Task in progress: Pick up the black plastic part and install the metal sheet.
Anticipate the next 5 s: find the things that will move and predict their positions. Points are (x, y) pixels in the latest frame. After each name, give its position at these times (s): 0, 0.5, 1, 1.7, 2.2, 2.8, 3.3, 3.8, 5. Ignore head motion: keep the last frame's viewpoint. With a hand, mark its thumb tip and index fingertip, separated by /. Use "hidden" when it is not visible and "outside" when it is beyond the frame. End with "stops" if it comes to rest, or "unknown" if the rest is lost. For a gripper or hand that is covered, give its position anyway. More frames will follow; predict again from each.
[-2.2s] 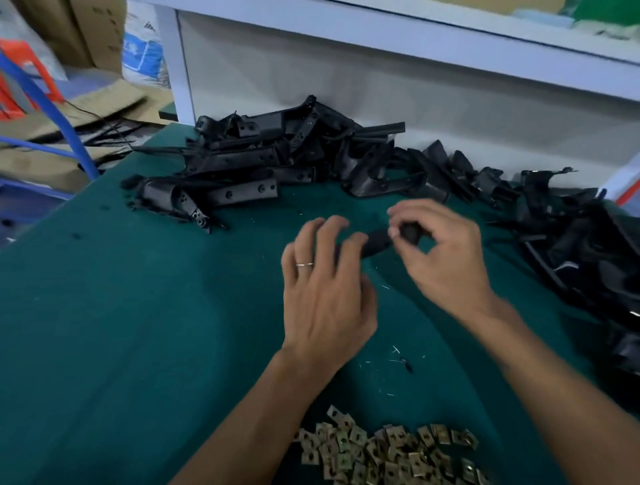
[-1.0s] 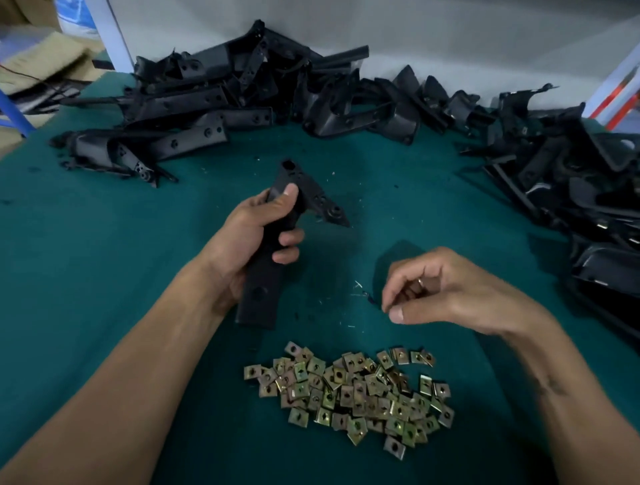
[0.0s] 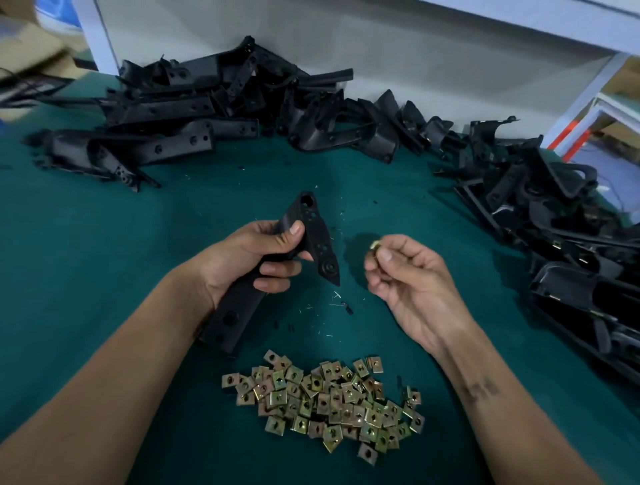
black plastic bracket: (272, 258) (273, 257) (280, 258) (280, 255) (280, 255) (278, 255) (277, 241) (281, 254) (276, 254)
brass-colored metal clip: (376, 247) (342, 283) (346, 247) (334, 240) (338, 244) (330, 246) (330, 223) (338, 238) (325, 237)
brass-colored metal clip: (378, 256) (334, 291) (325, 326) (325, 326) (325, 326) (325, 326) (325, 326) (325, 326) hidden
left hand: (305, 229)/(307, 250) (306, 231)/(306, 249) (310, 238)/(308, 247) (314, 240)/(296, 247) (313, 233)/(304, 243) (311, 235)/(300, 251) (306, 216)/(295, 235) (315, 230)/(299, 247) (301, 211)/(302, 238)
right hand: (374, 258)/(373, 253) (349, 287)/(343, 275) (349, 247)/(346, 243) (341, 245)/(341, 235) (345, 245)/(345, 235) (339, 250)/(337, 243) (314, 253)/(336, 206) (319, 252)/(340, 258) (318, 323)/(325, 317)

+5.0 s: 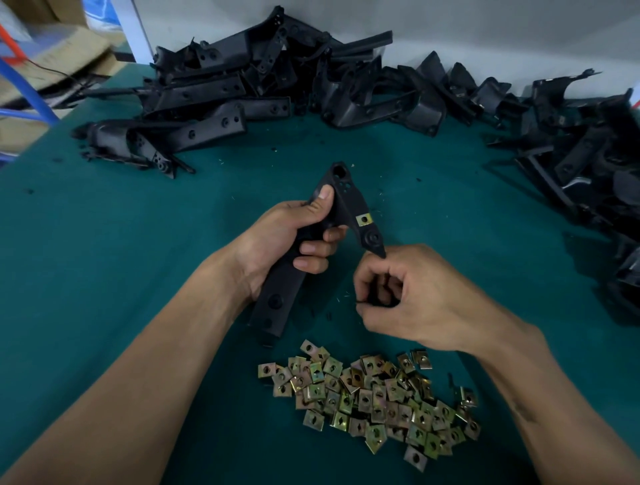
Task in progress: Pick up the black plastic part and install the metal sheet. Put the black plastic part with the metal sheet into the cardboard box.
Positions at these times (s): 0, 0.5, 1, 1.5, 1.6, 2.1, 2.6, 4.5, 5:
black plastic bracket: (310, 238) (311, 247) (315, 249) (316, 249) (317, 250) (317, 249) (318, 248) hidden outside
brass-colored metal clip: (364, 219) (372, 243) (376, 248) (378, 250) (377, 249) (378, 248) hidden hidden hidden
brass-colored metal clip: hidden (388, 212) (393, 206) (386, 201) (386, 204) (379, 206) (370, 207) hidden outside
left hand: (336, 191)/(338, 221) (348, 209)/(348, 235) (352, 214)/(355, 241) (355, 215)/(359, 231) (355, 215)/(360, 233) (356, 214)/(359, 235) (355, 211)/(348, 241) unknown
right hand: (356, 312)/(364, 307) (391, 220)/(388, 206) (389, 214)/(391, 200) (384, 211)/(382, 195) (385, 212)/(392, 198) (381, 211)/(388, 205) (351, 228)/(360, 220) unknown

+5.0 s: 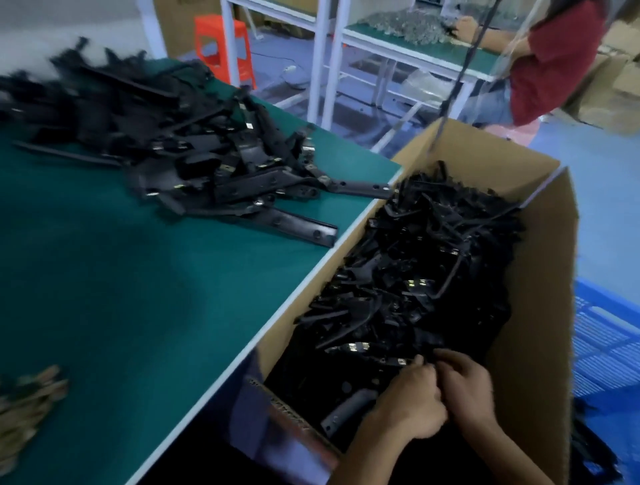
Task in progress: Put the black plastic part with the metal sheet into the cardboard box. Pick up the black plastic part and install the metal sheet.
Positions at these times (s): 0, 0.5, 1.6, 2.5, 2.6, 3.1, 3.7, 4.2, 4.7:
right hand: (440, 361)/(434, 350) (46, 298)/(5, 306) outside outside outside outside outside outside outside

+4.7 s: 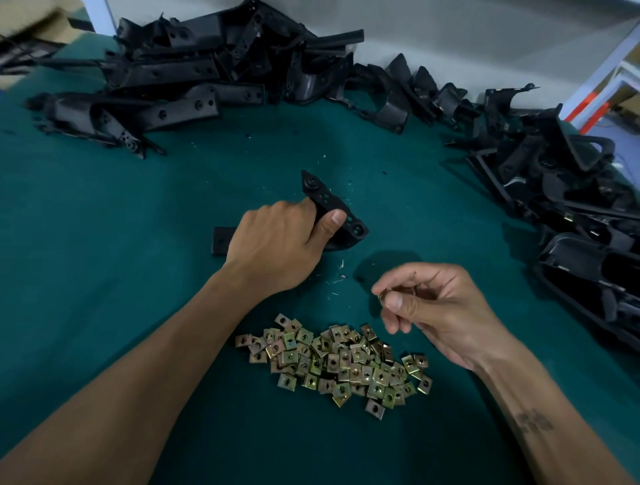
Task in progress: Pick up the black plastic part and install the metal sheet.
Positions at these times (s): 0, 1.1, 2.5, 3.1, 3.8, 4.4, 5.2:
black plastic bracket: (305, 228) (303, 231) (323, 264) (329, 275) (318, 239) (284, 213) (297, 222)
brass-colored metal clip: (383, 298) (387, 315) (397, 242) (403, 251) (420, 251) (365, 197) (346, 208)
left hand: (342, 211)/(302, 233) (341, 211)/(303, 232) (386, 250)/(390, 232) (394, 258)/(395, 240) (337, 255)/(327, 242) (318, 196)/(279, 225) (323, 206)/(285, 226)
right hand: (384, 296)/(373, 288) (387, 320)/(374, 288) (405, 240)/(401, 212) (415, 255)/(396, 261) (421, 253)/(414, 255) (367, 198)/(361, 190) (347, 214)/(351, 201)

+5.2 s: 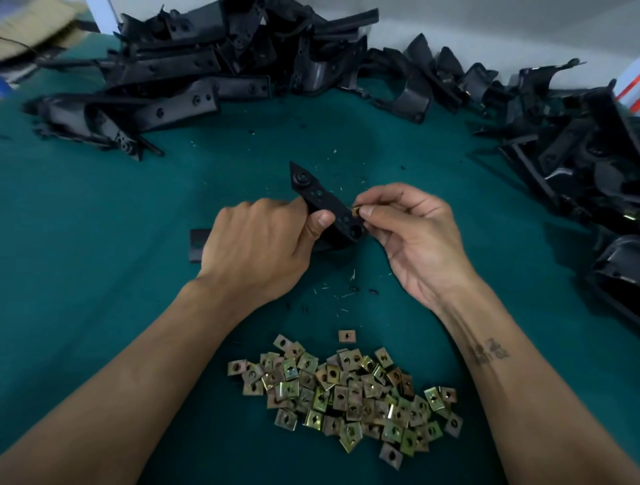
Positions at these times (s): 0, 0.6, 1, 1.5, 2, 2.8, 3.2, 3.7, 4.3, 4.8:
brass-colored metal clip: (357, 211) (355, 212) (355, 211) (351, 215) (349, 217) (343, 218) (347, 225) (349, 222) (357, 232) (356, 232)
brass-colored metal clip: (347, 336) (347, 336) (347, 336) (347, 336) (347, 336) (347, 336) (350, 334) (425, 215) (376, 198) (383, 187)
left hand: (329, 209)/(287, 233) (332, 209)/(293, 225) (332, 209)/(294, 224) (332, 210)/(296, 225) (326, 208)/(294, 226) (325, 204)/(286, 229) (329, 207)/(294, 231) (325, 203)/(295, 235) (335, 212)/(295, 237) (334, 212)/(298, 240)
right hand: (358, 217)/(363, 203) (358, 213)/(364, 203) (357, 209)/(363, 201) (353, 212)/(357, 209) (351, 218)/(357, 211) (359, 316)/(350, 303) (353, 342)/(347, 335) (424, 222)/(428, 210) (379, 207)/(379, 193) (388, 196)/(383, 182)

